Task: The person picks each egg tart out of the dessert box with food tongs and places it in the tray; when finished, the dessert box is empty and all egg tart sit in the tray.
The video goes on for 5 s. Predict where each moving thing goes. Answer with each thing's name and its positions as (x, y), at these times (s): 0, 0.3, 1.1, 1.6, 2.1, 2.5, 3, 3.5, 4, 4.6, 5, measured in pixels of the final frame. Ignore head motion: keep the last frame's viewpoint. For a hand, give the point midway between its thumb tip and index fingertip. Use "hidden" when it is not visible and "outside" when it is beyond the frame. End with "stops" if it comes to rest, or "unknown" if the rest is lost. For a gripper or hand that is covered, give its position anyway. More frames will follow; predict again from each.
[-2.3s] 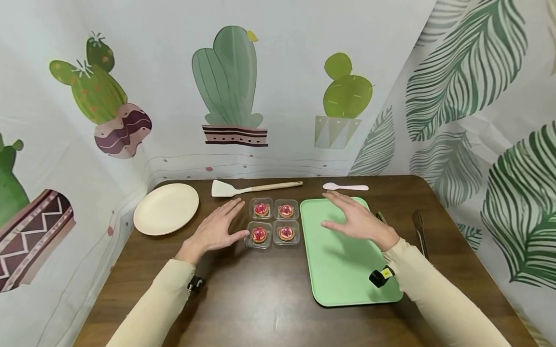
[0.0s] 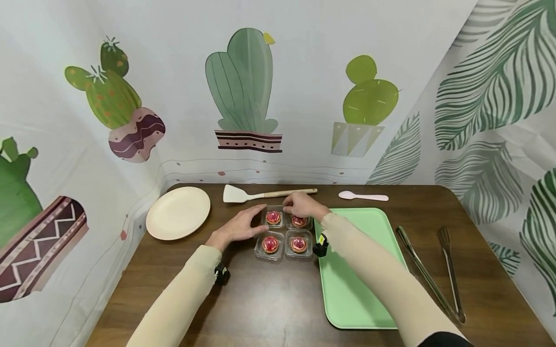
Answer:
right hand: (283, 208) (283, 209) (282, 208) (283, 208) (282, 207) (279, 205) (280, 204) (278, 204) (278, 209) (282, 218) (282, 226)

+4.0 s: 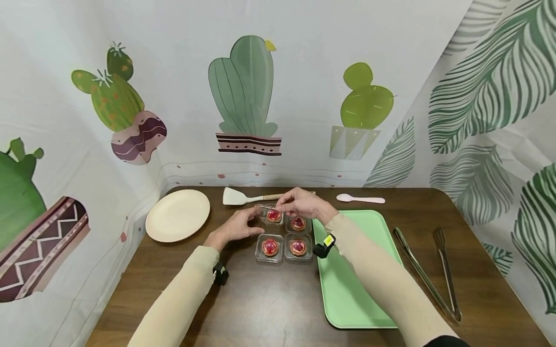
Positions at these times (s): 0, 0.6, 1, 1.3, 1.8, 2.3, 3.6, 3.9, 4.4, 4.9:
clear plastic domed lid: (272, 212) (270, 212) (271, 214) (270, 219) (272, 217) (274, 220) (276, 281) (273, 281) stops
left hand: (265, 221) (262, 218) (267, 214) (270, 220) (270, 218) (271, 221) (273, 282) (269, 280) (264, 279) (263, 280)
right hand: (278, 210) (282, 218) (282, 226) (282, 231) (281, 210) (281, 219) (283, 284) stops

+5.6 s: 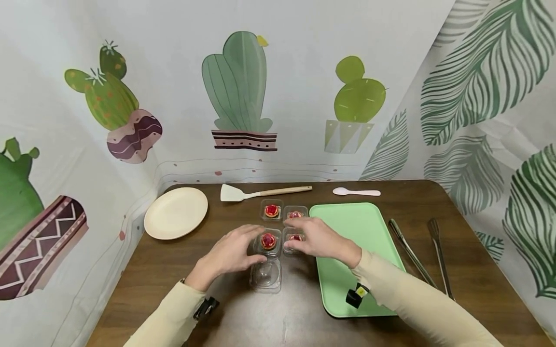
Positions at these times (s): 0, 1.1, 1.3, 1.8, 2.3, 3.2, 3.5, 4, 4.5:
left hand: (267, 245) (284, 210) (284, 209) (286, 212) (286, 215) (288, 216) unknown
right hand: (284, 235) (297, 207) (299, 205) (299, 206) (299, 207) (300, 206) stops

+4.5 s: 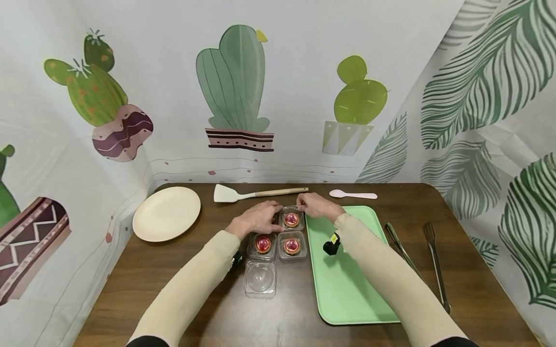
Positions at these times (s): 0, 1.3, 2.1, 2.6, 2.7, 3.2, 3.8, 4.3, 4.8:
clear plastic domed lid: (291, 218) (291, 217) (291, 209) (289, 210) (289, 209) (290, 210) (293, 206) (295, 226) (297, 273)
left hand: (284, 218) (282, 219) (281, 218) (282, 215) (283, 212) (286, 209) (288, 207) (291, 225) (291, 273)
right hand: (300, 209) (300, 205) (301, 205) (302, 217) (302, 217) (301, 221) (299, 206) (301, 226) (303, 274)

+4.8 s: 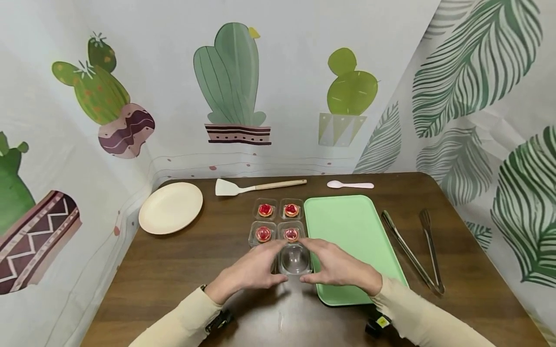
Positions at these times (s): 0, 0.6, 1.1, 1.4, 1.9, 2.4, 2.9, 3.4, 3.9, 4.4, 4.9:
left hand: (289, 259) (288, 267) (287, 268) (286, 269) (285, 251) (287, 233) stops
right hand: (300, 260) (302, 269) (301, 270) (302, 272) (302, 250) (302, 224) stops

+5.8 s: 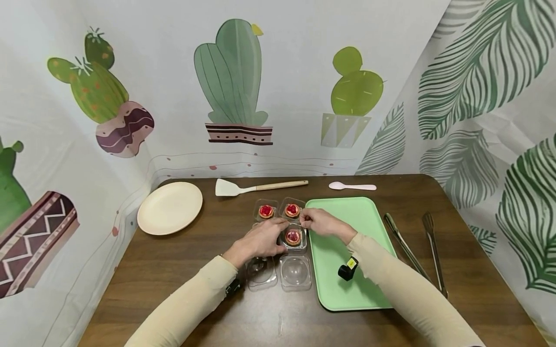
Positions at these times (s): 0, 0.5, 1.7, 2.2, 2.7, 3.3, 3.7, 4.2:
clear plastic domed lid: (294, 236) (295, 237) (297, 237) (297, 231) (297, 228) (294, 222) (294, 220) (297, 231)
left hand: (289, 236) (291, 237) (293, 236) (289, 234) (290, 234) (291, 227) (293, 224) (297, 230)
right hand: (304, 226) (306, 228) (305, 226) (310, 222) (313, 217) (316, 222) (315, 235) (314, 245)

